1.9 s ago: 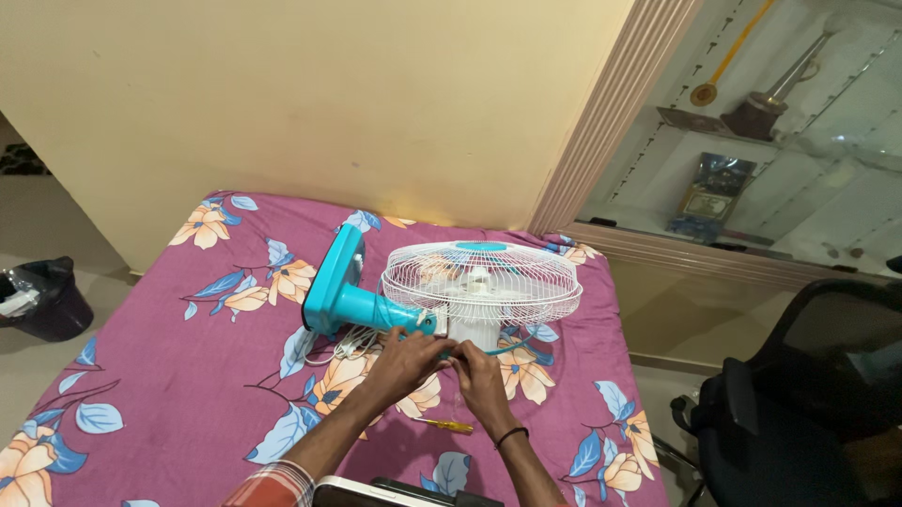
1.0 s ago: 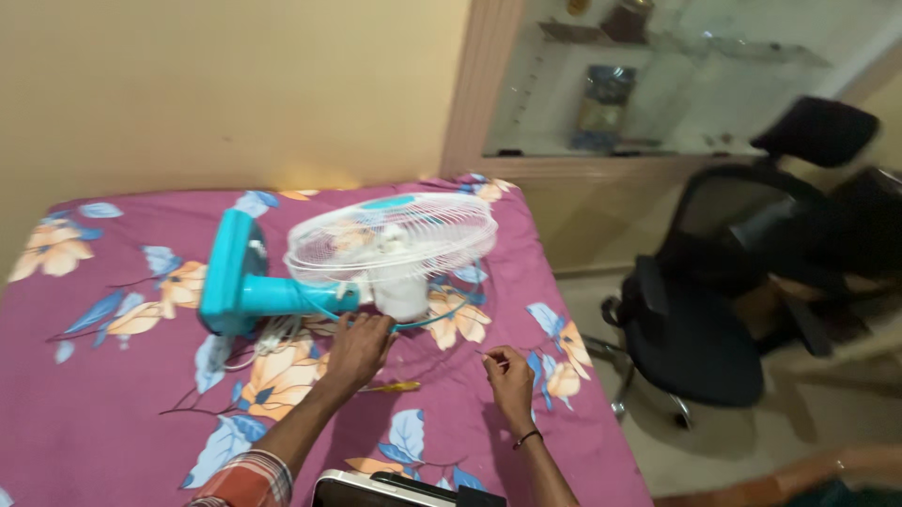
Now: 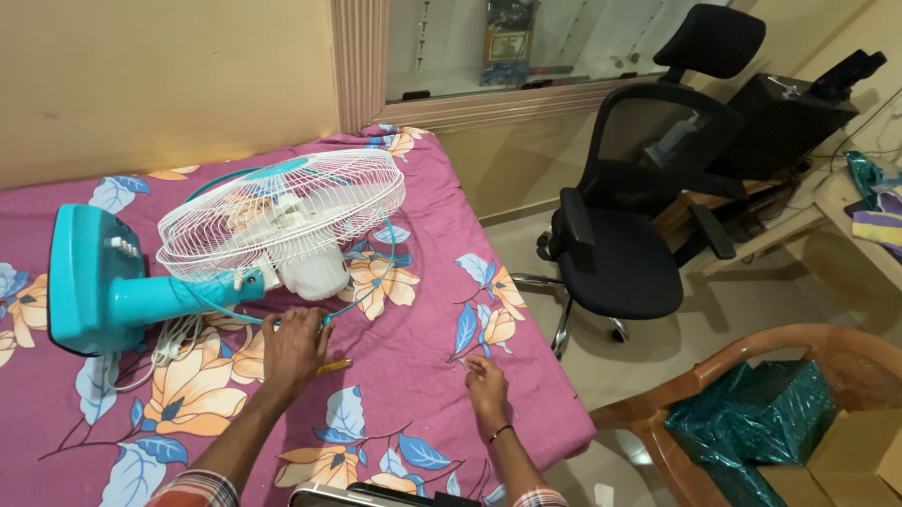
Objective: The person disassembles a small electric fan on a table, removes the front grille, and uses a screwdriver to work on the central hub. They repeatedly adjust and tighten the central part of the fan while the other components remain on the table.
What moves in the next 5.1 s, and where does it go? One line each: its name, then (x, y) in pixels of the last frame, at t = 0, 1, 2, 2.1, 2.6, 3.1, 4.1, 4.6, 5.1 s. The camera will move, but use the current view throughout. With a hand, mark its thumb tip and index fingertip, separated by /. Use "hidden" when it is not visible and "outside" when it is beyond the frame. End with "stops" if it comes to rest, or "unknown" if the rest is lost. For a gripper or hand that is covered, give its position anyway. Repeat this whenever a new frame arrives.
teal plastic grille rim ring: (350, 304) (209, 330) (302, 106) (289, 79) outside outside outside outside outside
left hand: (332, 325)/(322, 316) (286, 393)/(283, 376) (187, 332)/(176, 310) (184, 336)/(169, 317) (79, 388)/(91, 384) outside outside outside outside
right hand: (472, 372)/(469, 354) (345, 322)/(342, 328) (401, 290)/(405, 278) (395, 293)/(399, 277) (341, 299)/(343, 282) (246, 343)/(263, 309) (26, 454)/(42, 438) (53, 481)/(57, 470) (51, 425)/(47, 417)

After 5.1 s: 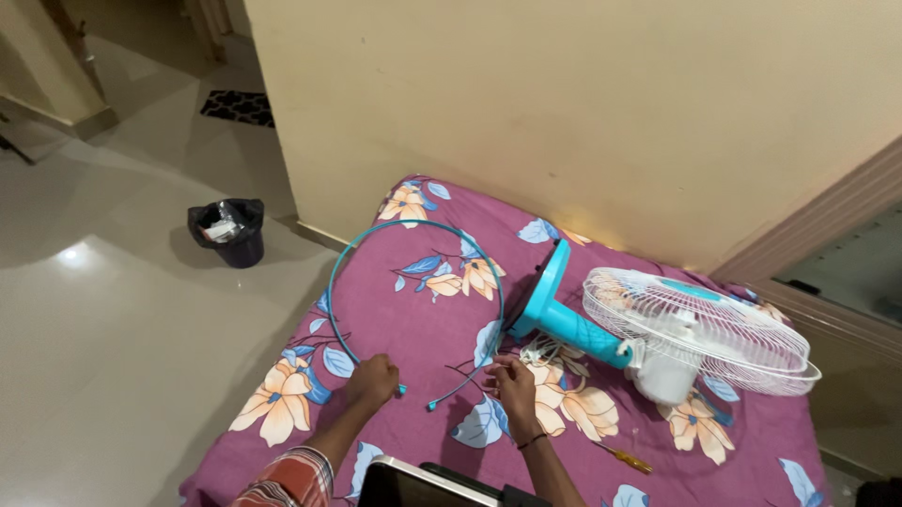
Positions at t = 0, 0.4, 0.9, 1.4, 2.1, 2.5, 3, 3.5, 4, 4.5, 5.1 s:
teal and white table fan body: (609, 348) (609, 348) (609, 348) (609, 348) (605, 363) (602, 363) (616, 401) (631, 447) (630, 441) (636, 444) (618, 442)
white front grille with teal hub: (693, 306) (693, 306) (693, 306) (693, 306) (693, 306) (693, 306) (693, 306) (693, 306) (693, 306) (684, 340) (660, 329)
left hand: (392, 366)/(387, 368) (482, 366)/(478, 354) (582, 416)/(577, 402) (617, 422)/(609, 395) (532, 346)/(500, 308) (539, 338)/(510, 325) (552, 379)/(523, 364) (555, 425)/(518, 405) (571, 421)/(535, 384) (613, 455)/(613, 402) (574, 453)/(592, 407)
right hand: (496, 366)/(492, 359) (558, 385)/(552, 377) (687, 462)/(678, 450) (806, 464)/(774, 457) (811, 385)/(789, 404) (784, 393)/(766, 375) (808, 449)/(785, 425) (832, 497)/(803, 471) (882, 490)/outside (818, 407)/(821, 410) (778, 382)/(772, 391)

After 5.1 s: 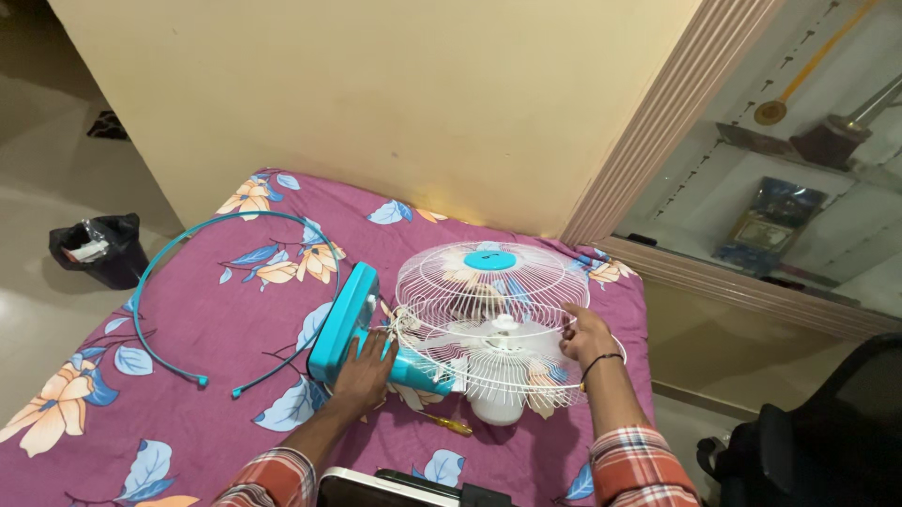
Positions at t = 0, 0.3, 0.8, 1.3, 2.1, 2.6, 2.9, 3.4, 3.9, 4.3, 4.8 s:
teal and white table fan body: (430, 373) (438, 372) (430, 377) (447, 318) (440, 313) (427, 306) stops
white front grille with teal hub: (490, 276) (494, 278) (491, 285) (541, 235) (556, 234) (544, 212) (512, 245) (374, 313) (368, 379) (354, 411) (366, 423)
left hand: (380, 386)/(394, 340) (395, 375)/(404, 345) (400, 391)/(416, 349) (418, 336)/(419, 312) (419, 332)/(419, 294) (383, 345)/(380, 311) (350, 369)/(348, 336) (245, 366)/(264, 355) (206, 397)/(227, 377) (193, 439)/(216, 417) (226, 447)/(238, 427)
right hand: (562, 297)/(564, 308) (565, 287)/(558, 294) (563, 288)/(557, 288) (592, 252)/(603, 247) (601, 256)/(619, 261) (588, 265)/(614, 270) (539, 315)/(567, 301) (348, 469)/(357, 441) outside outside/(416, 487) (462, 404)/(477, 401)

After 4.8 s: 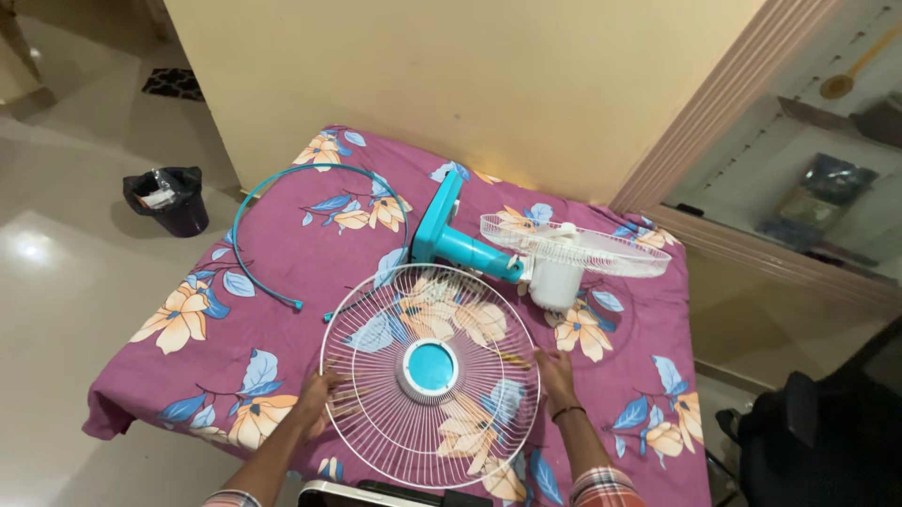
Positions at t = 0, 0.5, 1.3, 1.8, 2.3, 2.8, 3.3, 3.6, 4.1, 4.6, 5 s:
teal and white table fan body: (502, 265) (502, 265) (499, 267) (502, 249) (505, 231) stops
white front grille with teal hub: (430, 369) (445, 364) (443, 365) (443, 365) (443, 365) (443, 365) (445, 372) (442, 362) (417, 356) (415, 360) (457, 352)
yellow-handled screwdriver: (513, 359) (513, 359) (513, 359) (513, 359) (513, 359) (513, 359) (513, 359) (513, 359) (513, 359) (518, 355) (570, 340)
left hand: (337, 370)/(341, 357) (375, 331)/(348, 316) (441, 254)/(408, 223) (444, 225)/(430, 210) (451, 214)/(432, 199) (436, 234)/(418, 211) (377, 311)/(360, 288) (358, 364)/(335, 346) (318, 372)/(312, 349) (321, 370)/(311, 348) (367, 358)/(362, 339)
right hand: (535, 350)/(545, 350) (561, 331)/(574, 326) (539, 302)/(552, 305) (535, 290)/(549, 294) (536, 263)/(552, 260) (547, 293)/(570, 286) (553, 353)/(547, 357) (555, 361)/(542, 367) (530, 352)/(533, 336) (532, 361)/(535, 358) (578, 357)/(581, 348)

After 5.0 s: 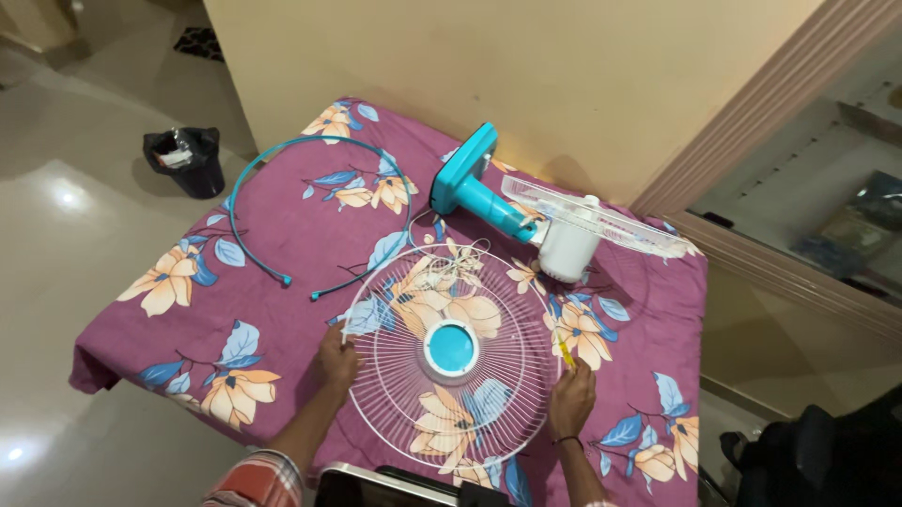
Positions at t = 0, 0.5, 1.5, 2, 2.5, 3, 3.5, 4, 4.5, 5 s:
white front grille with teal hub: (451, 348) (484, 366) (475, 367) (474, 368) (470, 361) (477, 362) stops
yellow-handled screwdriver: (564, 349) (553, 403) (509, 378) (531, 379) (544, 388) (524, 389) (510, 390) stops
left hand: (351, 345)/(348, 324) (391, 338)/(390, 318) (408, 355)/(419, 338) (409, 371)/(419, 352) (432, 382)/(429, 355) (447, 385)/(443, 350) (452, 397)/(444, 347) (444, 399)/(444, 351) (438, 401)/(444, 351) (438, 405)/(443, 352)
right hand: (571, 368)/(576, 358) (567, 413)/(568, 402) (521, 392)/(526, 383) (545, 393)/(542, 385) (554, 396)/(553, 388) (539, 385)/(535, 386) (528, 391)/(524, 389) stops

